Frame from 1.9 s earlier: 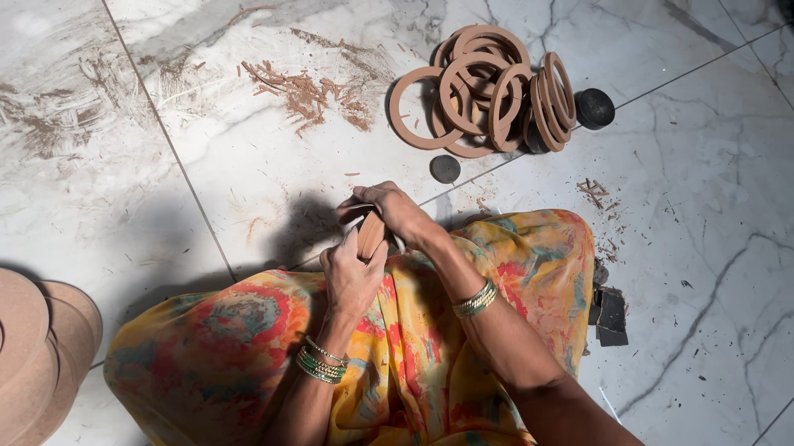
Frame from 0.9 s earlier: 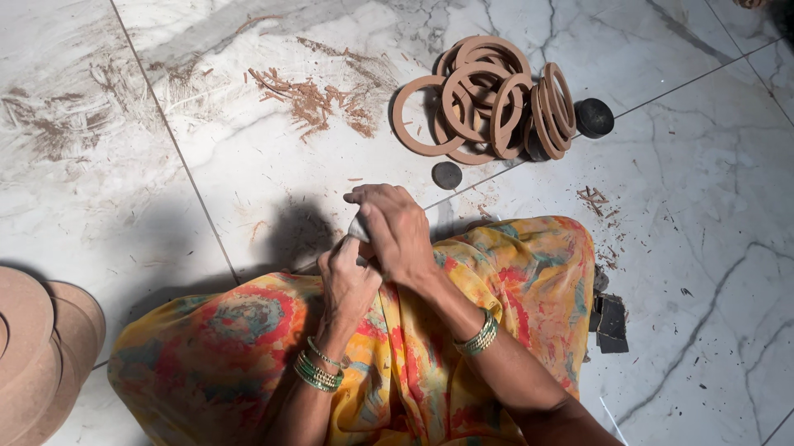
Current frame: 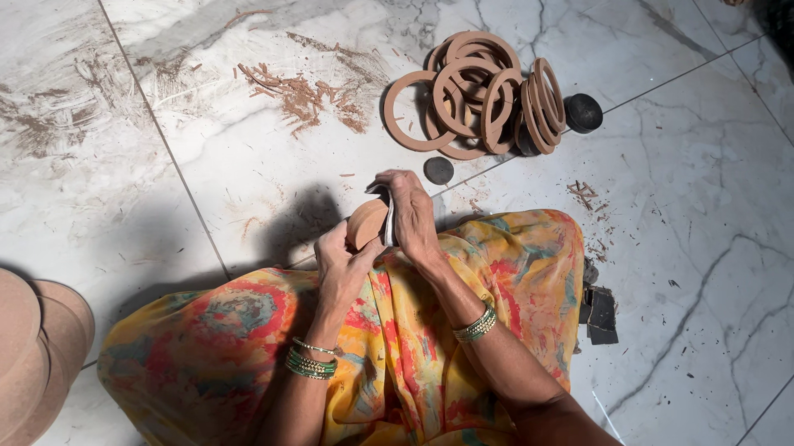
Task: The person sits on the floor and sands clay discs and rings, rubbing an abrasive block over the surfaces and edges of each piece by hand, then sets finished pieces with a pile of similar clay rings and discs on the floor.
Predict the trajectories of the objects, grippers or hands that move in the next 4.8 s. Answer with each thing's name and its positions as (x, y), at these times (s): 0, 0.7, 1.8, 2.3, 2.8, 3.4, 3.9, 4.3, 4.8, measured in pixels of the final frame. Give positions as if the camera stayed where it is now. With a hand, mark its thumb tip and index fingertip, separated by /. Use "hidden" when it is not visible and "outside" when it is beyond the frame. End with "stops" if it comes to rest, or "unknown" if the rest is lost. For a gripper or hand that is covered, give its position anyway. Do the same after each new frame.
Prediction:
small brown clay disc: (366, 225) (366, 228) hidden (376, 236) (374, 233) (373, 225) (351, 225) (370, 246) (377, 241)
worn grey sandpaper with pale yellow backing: (386, 213) hidden hidden (402, 246) (402, 242) (400, 232) (393, 221) (394, 207) (385, 196)
left hand: (382, 235)/(373, 228) (382, 236)/(380, 221) (389, 247)/(375, 234) (374, 245)/(369, 219) (382, 238)/(371, 218) (386, 230)/(367, 224) (353, 222)/(353, 206) (376, 252)/(377, 216) (384, 248)/(387, 227)
right hand: (404, 173)/(381, 183) (389, 215)/(389, 192) (342, 204)/(347, 194) (355, 181)/(356, 204) (345, 178)/(337, 207) (392, 156)/(360, 184) (398, 172)/(388, 185) (397, 171)/(404, 186) (385, 186)/(400, 190)

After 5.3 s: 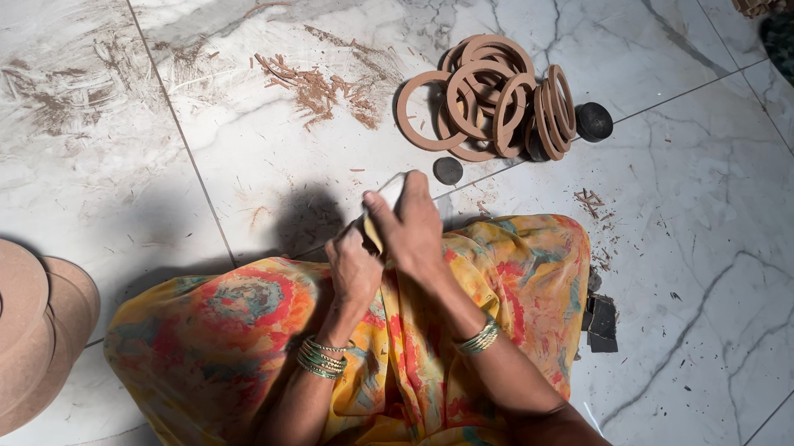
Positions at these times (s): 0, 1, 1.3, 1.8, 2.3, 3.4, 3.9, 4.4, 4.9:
worn grey sandpaper with pale yellow backing: (382, 211) (392, 215) (364, 221) (357, 219) (382, 212) (402, 204) (351, 225) (342, 248) (350, 229)
left hand: (376, 238)/(372, 231) (379, 228)/(368, 209) (368, 233)/(363, 220) (371, 232)/(364, 222) (384, 231)/(371, 204) (336, 203)/(376, 193) (337, 209)/(370, 190) (338, 214)/(365, 193) (336, 212)/(359, 196)
right hand: (376, 190)/(399, 195) (361, 173)/(347, 198) (359, 203)/(372, 180) (359, 196)/(366, 180) (360, 183)/(349, 190) (419, 168)/(418, 162) (332, 210)/(352, 165) (336, 204)/(356, 159) (345, 183)/(359, 147)

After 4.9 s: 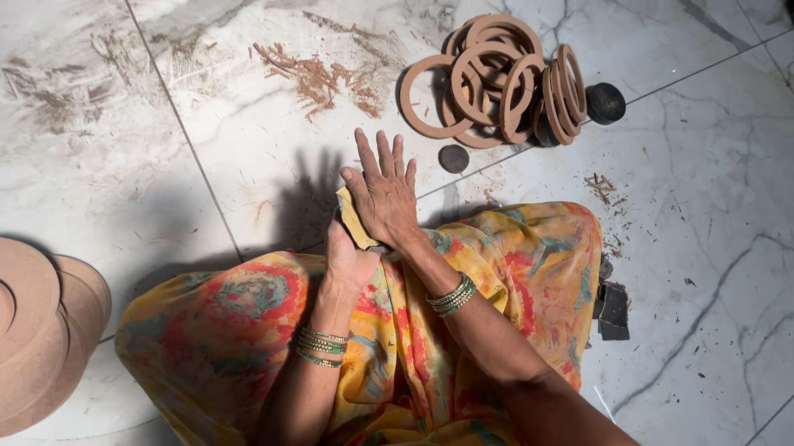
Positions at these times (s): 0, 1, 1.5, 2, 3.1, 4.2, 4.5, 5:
small brown clay disc: hidden (365, 203) (356, 207) (358, 209) (299, 240) (294, 241) (316, 236) (428, 198)
worn grey sandpaper with pale yellow backing: (355, 221) (346, 235) (340, 226) (340, 236) (604, 217) (583, 215) stops
black sandpaper with orange backing: (614, 305) (614, 305) (614, 305) (614, 305) hidden (610, 257) (618, 244) (614, 221)
left hand: (341, 203)/(363, 186) (332, 194)/(367, 183) (331, 198)/(366, 186) (336, 198)/(371, 185) (276, 216)/(307, 213) (274, 219)/(301, 213) (292, 210)/(326, 209) (443, 210)/(441, 184)
right hand: (349, 175)/(362, 136) (352, 242)/(344, 206) (352, 238)/(344, 205) (357, 241)/(347, 211) (615, 205)/(597, 210) (608, 231)/(611, 235) (614, 231)/(618, 218) (559, 162)/(564, 159)

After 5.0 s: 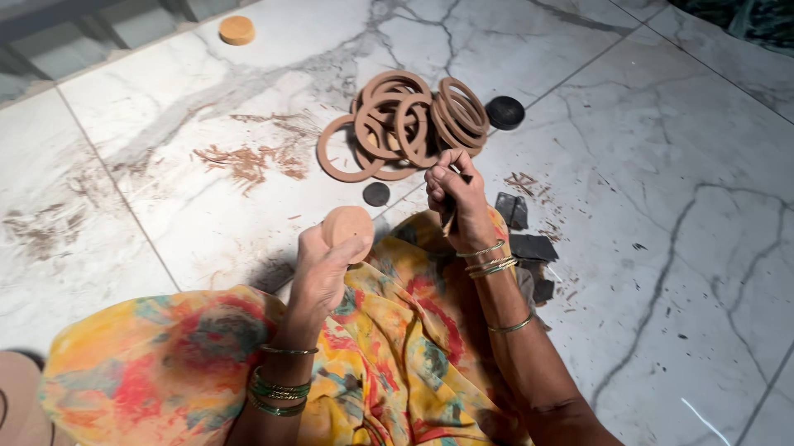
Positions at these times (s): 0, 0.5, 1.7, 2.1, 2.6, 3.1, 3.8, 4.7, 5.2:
small brown clay disc: (349, 232) (334, 227) (337, 244) (334, 243) (330, 244) (328, 255) (338, 241) hidden hidden
black sandpaper with orange backing: (449, 206) (305, 188) (307, 199) (307, 202) (299, 191) (303, 196) (309, 202) (277, 196) (288, 196)
left hand: (362, 239)/(360, 218) (333, 231)/(327, 210) (345, 249)/(327, 241) (340, 246)/(324, 234) (325, 250)/(314, 228) (335, 252)/(322, 242) (332, 251)/(323, 226) stops
right hand: (435, 172)/(444, 169) (304, 174)/(294, 210) (313, 202)/(306, 227) (316, 204)/(311, 232) (312, 202)/(304, 221) (304, 210)/(306, 227) (315, 204)/(307, 231) (298, 213)/(302, 215) (313, 210)/(309, 218)

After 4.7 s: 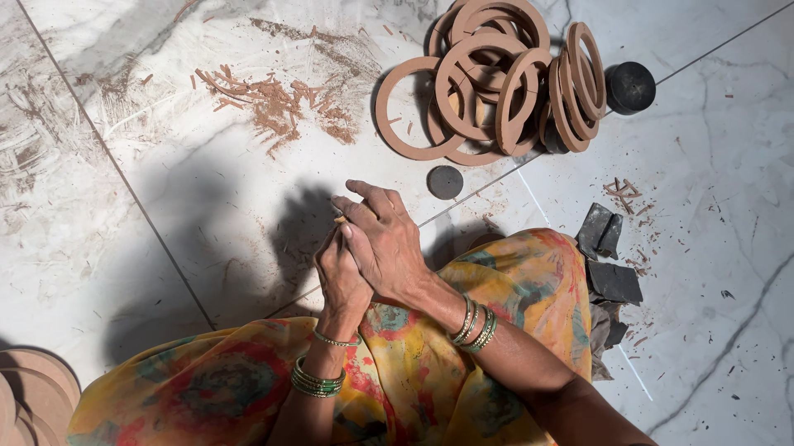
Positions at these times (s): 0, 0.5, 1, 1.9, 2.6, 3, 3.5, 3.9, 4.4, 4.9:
small brown clay disc: hidden hidden (376, 222) (367, 227) (372, 235) (374, 239) (371, 239) (375, 234) (379, 228) (381, 229)
black sandpaper with orange backing: (341, 219) (347, 204) (367, 189) (387, 193) (375, 233) (360, 205) (363, 202) (367, 199) (371, 200) (376, 202)
left hand: (378, 231)/(361, 215) (377, 234)/(362, 210) (371, 233)/(363, 207) (381, 232)/(377, 223) (389, 246)/(378, 238) (388, 245)/(377, 228) (384, 239)/(373, 229) (384, 236)/(370, 224) (389, 241)/(370, 233) (387, 235)/(373, 213)
right hand: (349, 212)/(347, 200) (363, 197)/(350, 195) (376, 177)/(357, 204) (386, 184)/(382, 181) (367, 181)/(363, 191) (359, 188)/(361, 208) (367, 188)/(353, 205) (359, 196)/(366, 199) (372, 181)/(356, 212) (378, 172)/(348, 206)

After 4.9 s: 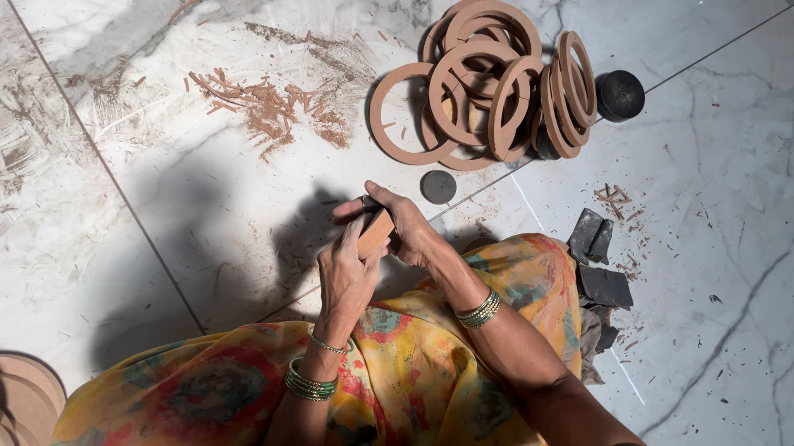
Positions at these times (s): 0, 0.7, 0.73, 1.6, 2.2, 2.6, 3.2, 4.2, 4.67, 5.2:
small brown clay disc: (375, 233) (371, 226) (372, 224) (356, 217) (344, 212) hidden hidden hidden hidden hidden
black sandpaper with orange backing: (370, 206) (374, 196) (374, 194) (361, 199) (349, 204) (321, 199) (326, 192) (309, 206) (316, 193) (322, 210)
left hand: (381, 239)/(367, 217) (383, 239)/(364, 226) (381, 238)/(363, 224) (376, 237)/(358, 239) (316, 193)/(348, 169) (312, 195)/(342, 165) (318, 193)/(347, 163) (297, 192)/(330, 164) (311, 193)/(338, 157) (306, 190)/(345, 162)
right hand: (372, 176)/(342, 209) (376, 172)/(344, 203) (376, 171)/(346, 200) (336, 209)/(332, 198) (343, 207)/(343, 155) (298, 219)/(322, 145) (302, 214)/(327, 143) (295, 224)/(297, 162) (302, 207)/(307, 139) (314, 218)/(311, 181)

